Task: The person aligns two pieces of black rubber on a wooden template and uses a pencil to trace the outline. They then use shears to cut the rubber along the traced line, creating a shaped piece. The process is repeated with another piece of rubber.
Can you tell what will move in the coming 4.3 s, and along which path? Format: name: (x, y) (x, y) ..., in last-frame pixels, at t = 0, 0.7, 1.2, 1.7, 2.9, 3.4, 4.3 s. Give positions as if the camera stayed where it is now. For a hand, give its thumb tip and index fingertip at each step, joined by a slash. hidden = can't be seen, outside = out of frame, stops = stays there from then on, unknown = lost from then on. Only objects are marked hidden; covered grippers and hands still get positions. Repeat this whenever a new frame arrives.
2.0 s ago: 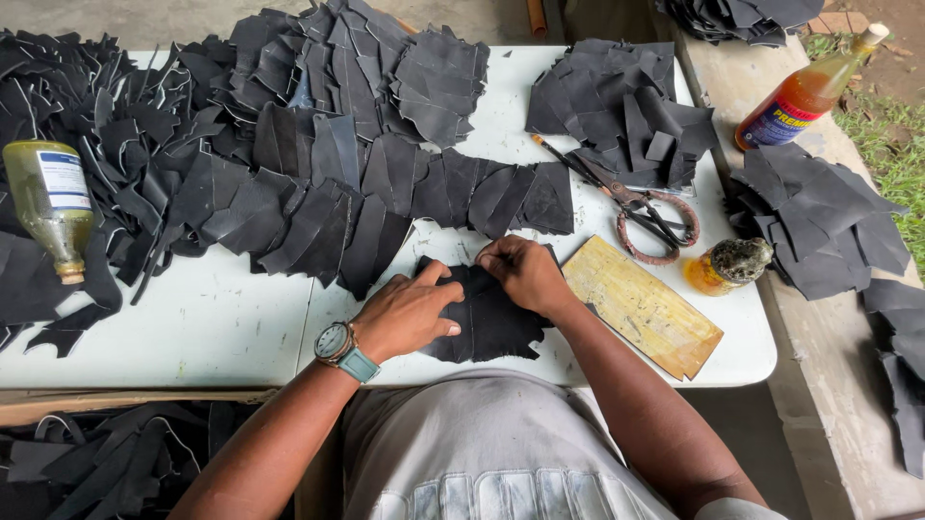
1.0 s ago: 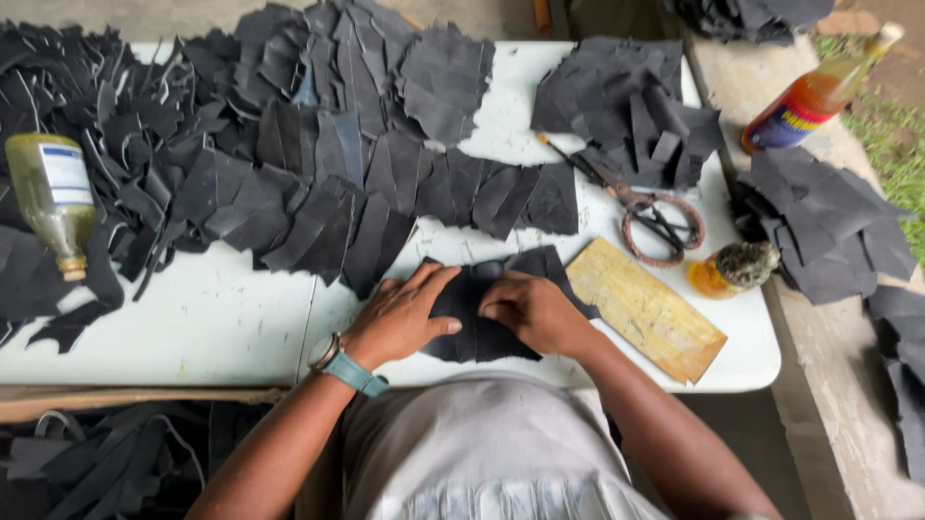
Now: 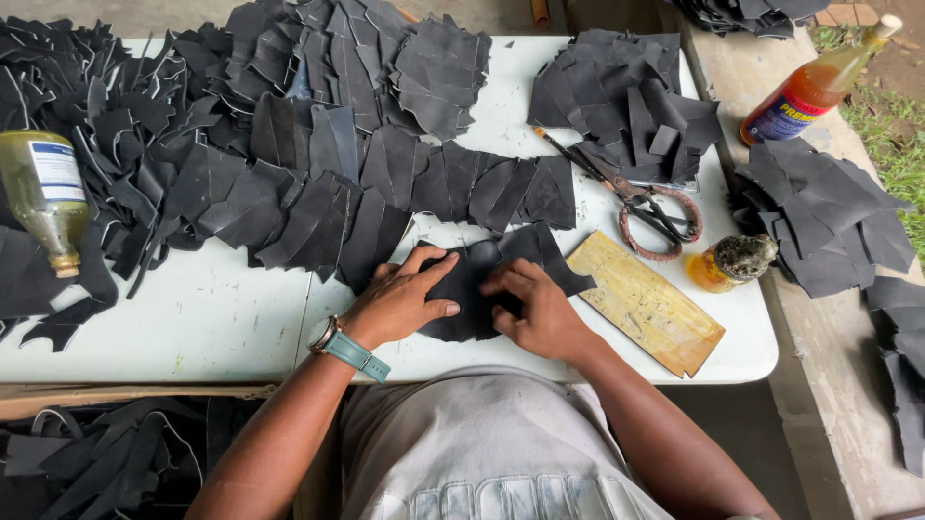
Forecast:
black patchwork rubber piece: (488, 283) (498, 288) (485, 288) (450, 292) (502, 289) (478, 275) (476, 278)
yellow wooden template: (646, 303) (646, 303) (636, 295) (541, 289) (505, 312) (478, 263) (475, 267)
black pencil with eraser: (568, 153) (568, 153) (568, 153) (568, 153) (648, 177) (594, 221) (593, 217)
left hand: (454, 310)/(452, 259) (441, 295)/(423, 243) (428, 280)/(426, 249) (401, 251)/(428, 245) (427, 289)/(425, 243) (413, 269)/(413, 231) (415, 271)/(411, 236)
right hand: (503, 317)/(484, 290) (594, 335)/(604, 286) (624, 346)/(662, 260) (560, 342)/(539, 262) (600, 217)/(573, 187) (540, 278)/(534, 257) (542, 253)/(541, 254)

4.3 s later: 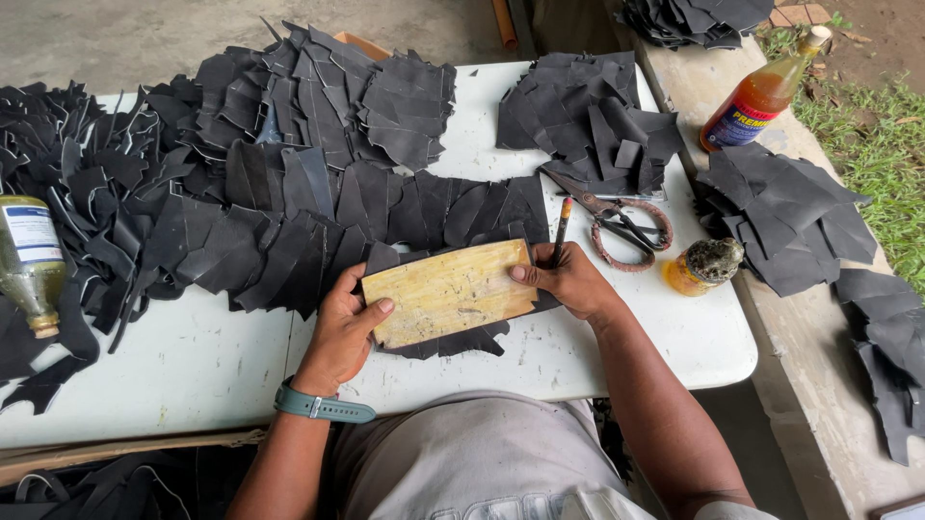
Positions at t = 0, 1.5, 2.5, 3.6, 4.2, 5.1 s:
black patchwork rubber piece: (451, 303) (456, 309) (456, 307) (458, 309) (463, 327) (467, 322)
yellow wooden template: (449, 293) (461, 297) (460, 295) (457, 298) (464, 320) (470, 317)
black pencil with eraser: (559, 235) (563, 235) (562, 233) (560, 234) (523, 278) (526, 279)
left hand: (391, 302)/(385, 268) (406, 314)/(389, 270) (405, 310)/(386, 276) (398, 308)/(388, 276) (410, 324)/(389, 284) (436, 330)/(446, 317)
right hand: (512, 275)/(513, 275) (521, 278)/(516, 272) (522, 276)/(517, 268) (517, 285)/(515, 276) (516, 318)/(558, 283) (520, 316)/(559, 281)

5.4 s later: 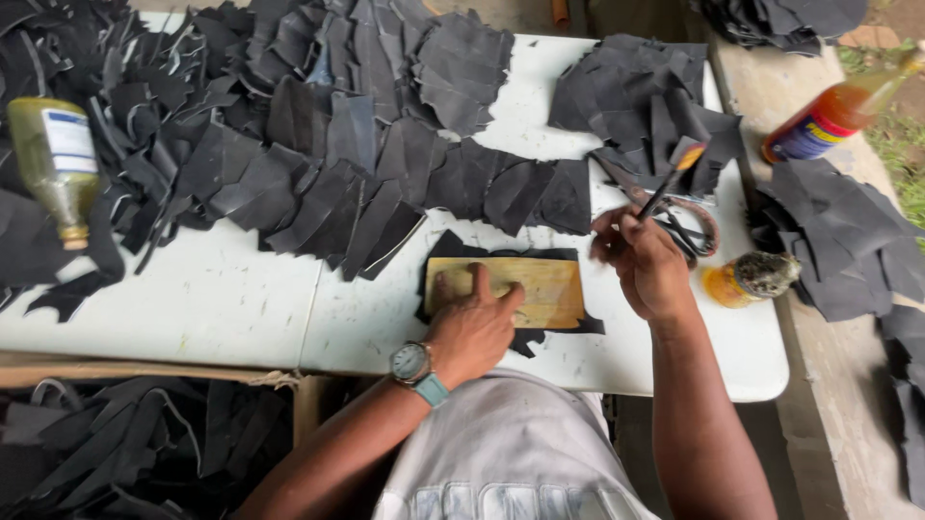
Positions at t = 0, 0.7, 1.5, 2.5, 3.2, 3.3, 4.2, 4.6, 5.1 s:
yellow wooden template: (504, 293) (522, 281) (514, 292) (520, 283) (520, 277) (520, 286) (514, 290) (516, 288) (515, 280)
black pencil with eraser: (662, 188) (425, 258) (430, 218) (416, 239) (415, 263) (422, 244) (427, 220) (432, 233) (420, 266)
left hand: (503, 329)/(505, 311) (547, 341)/(523, 300) (550, 342)/(523, 287) (543, 342)/(516, 302) (545, 331)/(527, 275) (545, 343)/(520, 305) (548, 344)/(524, 287) (550, 343)/(522, 284) (548, 339)/(526, 271)
right hand: (618, 220)/(595, 229) (420, 296)/(433, 283) (427, 263)/(444, 250) (418, 284)/(432, 272) (419, 291)/(429, 278) (423, 283)/(435, 267) (425, 255)/(436, 247) (428, 250)/(447, 241) (419, 301)/(427, 290)

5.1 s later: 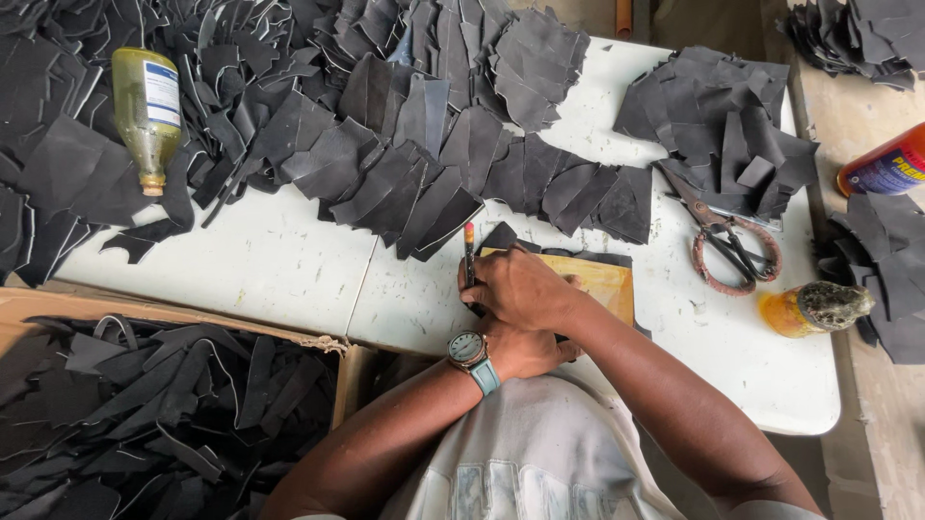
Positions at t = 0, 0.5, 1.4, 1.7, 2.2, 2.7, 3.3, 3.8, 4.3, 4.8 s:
yellow wooden template: (561, 286) (556, 297) (550, 294) (552, 295) (553, 293) (552, 297) (551, 294) (553, 300) (553, 304) (554, 296)
black pencil with eraser: (470, 261) (493, 209) (483, 201) (575, 215) (505, 220) (534, 209) (463, 212) (622, 231) (629, 239) (615, 236)
left hand: (589, 349)/(572, 278) (592, 350)/(574, 290) (575, 329)/(566, 288) (577, 329)/(570, 284) (580, 331)/(572, 289) (581, 332)/(573, 284) (579, 331)/(569, 287) (580, 337)/(573, 288) (580, 340)/(602, 300) (579, 339)/(594, 312)
right hand: (465, 296)/(474, 287) (479, 246)/(500, 241) (479, 239)/(489, 234) (547, 245)/(551, 248) (507, 249)/(519, 234) (516, 241)/(517, 243) (473, 241)/(479, 228) (587, 255)/(591, 259) (592, 262)/(594, 259) (613, 260)/(622, 253)

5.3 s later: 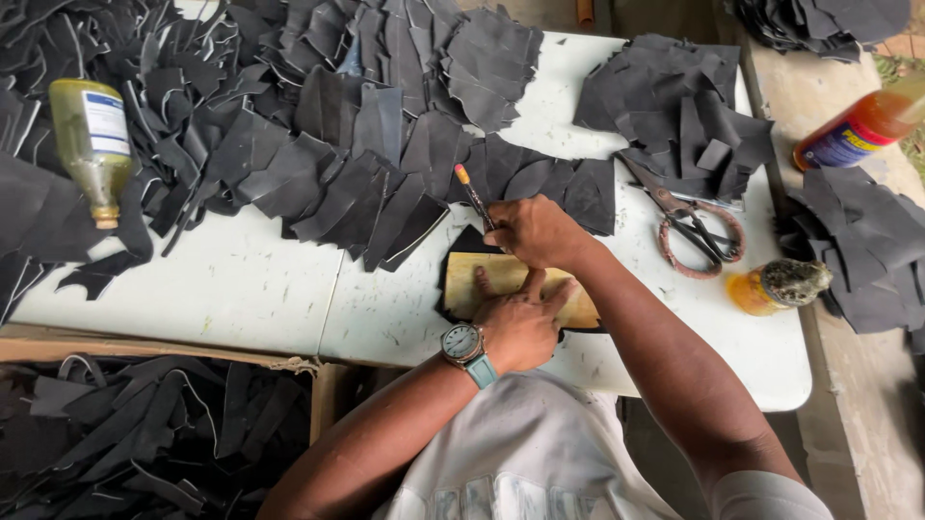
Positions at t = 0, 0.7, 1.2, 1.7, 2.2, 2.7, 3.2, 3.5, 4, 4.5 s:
black pencil with eraser: (477, 202) (591, 216) (604, 216) (625, 213) (630, 207) (521, 218) (446, 190) (463, 194) (524, 197) (581, 207)
left hand: (548, 329)/(565, 282) (544, 329)/(561, 295) (550, 328)/(570, 280) (541, 318)/(576, 280) (537, 321)/(576, 278) (544, 332)/(569, 276) (549, 329)/(548, 327) (550, 326)/(553, 316) (545, 325)/(570, 279) (543, 327)/(573, 275)
right hand: (484, 240)/(500, 233) (556, 246)/(559, 240) (571, 247)/(579, 247) (599, 251)/(604, 249) (606, 251)/(607, 247) (537, 248)/(540, 232) (446, 233)/(451, 227) (454, 237)/(455, 233) (499, 237)/(502, 234) (554, 238)/(559, 239)

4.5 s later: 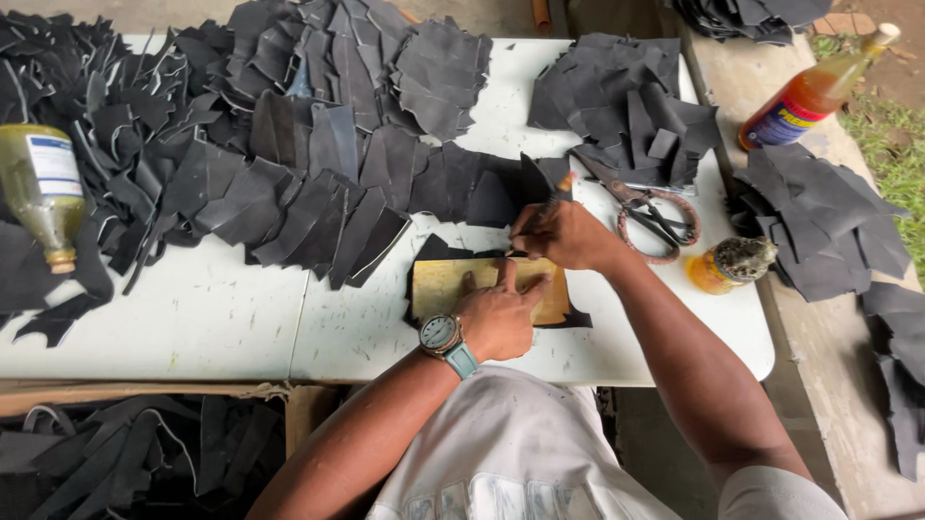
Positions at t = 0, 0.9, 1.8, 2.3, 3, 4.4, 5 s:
black pencil with eraser: (543, 211) (608, 218) (602, 226) (611, 277) (609, 268) (604, 281) (601, 277)
left hand: (518, 331)/(544, 277) (547, 313)/(553, 273) stops
right hand: (520, 243)/(525, 244) (578, 252)/(580, 248) (572, 256)/(581, 253) (585, 301)/(587, 296) (584, 293)/(585, 288) (579, 317)/(581, 310) (573, 313)/(578, 308)

